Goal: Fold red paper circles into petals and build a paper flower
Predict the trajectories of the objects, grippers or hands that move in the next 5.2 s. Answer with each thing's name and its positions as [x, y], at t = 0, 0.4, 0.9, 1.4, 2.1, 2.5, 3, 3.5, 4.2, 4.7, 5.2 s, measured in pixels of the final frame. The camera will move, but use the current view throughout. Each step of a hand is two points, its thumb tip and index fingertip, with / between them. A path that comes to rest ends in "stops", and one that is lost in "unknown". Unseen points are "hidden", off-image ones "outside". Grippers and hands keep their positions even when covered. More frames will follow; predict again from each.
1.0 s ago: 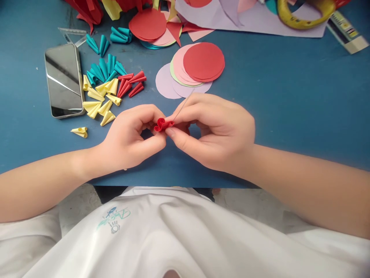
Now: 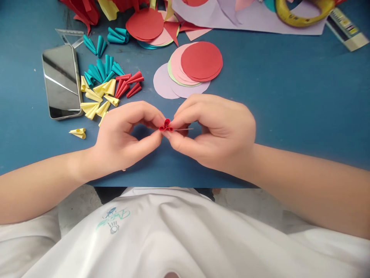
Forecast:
folded red paper petal: [166, 125] [168, 121] [168, 121] [167, 121] [167, 125] [166, 126] [168, 124] [169, 120] [165, 121] [161, 115] [164, 121]
thin metal needle: [181, 130] [184, 122] [187, 109] [184, 117] [181, 126] [182, 125] hidden hidden hidden hidden [160, 118]
left hand: [171, 135]/[161, 134] [167, 132]/[162, 132] [173, 138]/[163, 130] [170, 133]/[158, 132] [170, 135]/[163, 136] [170, 136]/[165, 138] [169, 136]/[166, 136] [172, 134]/[171, 127] [183, 138]/[165, 126] [184, 136]/[158, 123] [181, 128]/[158, 125]
right hand: [168, 123]/[171, 137] [163, 124]/[167, 131] [165, 125]/[166, 132] [163, 126]/[166, 131] [161, 130]/[166, 133] [170, 122]/[167, 137] [163, 125]/[165, 134] [172, 126]/[167, 133] [165, 124]/[165, 133] [156, 128]/[159, 127] [150, 135]/[160, 119]

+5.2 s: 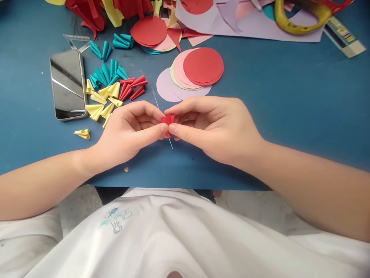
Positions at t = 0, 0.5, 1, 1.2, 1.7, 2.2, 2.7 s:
left hand: [185, 130]/[161, 126] [189, 135]/[162, 128] [191, 132]/[161, 128] [188, 131]/[164, 128] [192, 140]/[163, 129] [189, 149]/[166, 130] [188, 134]/[168, 125]
right hand: [154, 136]/[164, 121] [158, 132]/[164, 126] [156, 131]/[169, 125] [158, 129]/[174, 125] [162, 130]/[170, 132] [159, 132]/[179, 126] [161, 132]/[168, 127]

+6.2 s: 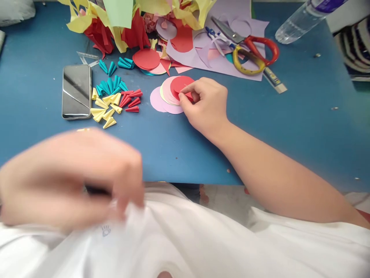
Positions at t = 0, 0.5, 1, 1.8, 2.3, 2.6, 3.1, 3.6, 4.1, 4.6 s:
folded red paper petal: hidden [138, 84] [133, 90] stops
red paper circle: [182, 86] [182, 88] [182, 88] [160, 119] [159, 120] [154, 128] [156, 128] [154, 127] stops
thin metal needle: hidden hidden hidden hidden [170, 144] hidden hidden hidden [171, 146] [174, 156]
right hand: [175, 91]/[179, 100] [172, 96]/[173, 101] [172, 96]/[175, 103] [154, 133]/[157, 135] [158, 135]/[157, 137] [162, 138]/[155, 142] [159, 139]/[155, 143] [160, 138]/[155, 140] [160, 132]/[154, 136] [162, 139]/[155, 137]

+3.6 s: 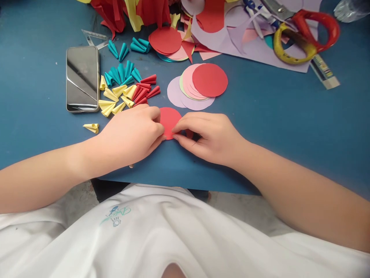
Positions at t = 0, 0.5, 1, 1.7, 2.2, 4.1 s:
thin metal needle: hidden [187, 146] [190, 157] [192, 162] [190, 161] [184, 163]
left hand: [161, 132]/[153, 141] [161, 129]/[152, 138] [159, 125]/[154, 135] [150, 148]/[151, 148] unknown
right hand: [175, 136]/[169, 139] [175, 130]/[167, 134] [176, 138]/[168, 135] [175, 144]/[165, 137] [174, 147]/[164, 137] [176, 141]/[164, 136]

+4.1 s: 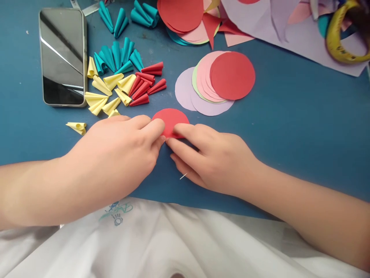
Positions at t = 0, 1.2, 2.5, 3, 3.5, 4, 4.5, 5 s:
red paper circle: [170, 124] [168, 123] [168, 122] [168, 123] [167, 122] [166, 125] [175, 138] [176, 140]
right hand: [178, 149]/[164, 140] [173, 134]/[174, 141] [185, 138]/[181, 146] [186, 137]/[183, 148] [184, 136]/[183, 148] [177, 137]/[176, 141] [172, 152]/[176, 148] [177, 150]/[175, 155]

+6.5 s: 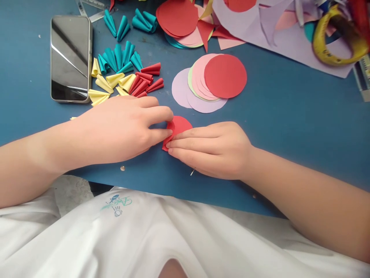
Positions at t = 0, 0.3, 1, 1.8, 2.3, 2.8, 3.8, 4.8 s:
red paper circle: [177, 131] [178, 130] [172, 126] stops
thin metal needle: [193, 171] [191, 170] [191, 148] [192, 144] [192, 144] [192, 142] [191, 141] [196, 142]
left hand: [156, 133]/[154, 140] [156, 135]/[164, 141] [164, 124]/[160, 132] [164, 119]/[163, 125] [161, 118]/[156, 132] [160, 119]/[157, 131] [162, 121]/[155, 131] [162, 125]/[169, 132]
right hand: [172, 151]/[165, 159] [173, 146]/[167, 156] [181, 128]/[171, 133] [181, 125]/[173, 130] [180, 126]/[173, 126] [182, 124]/[176, 129] [180, 123]/[173, 126] [182, 122]/[172, 123]

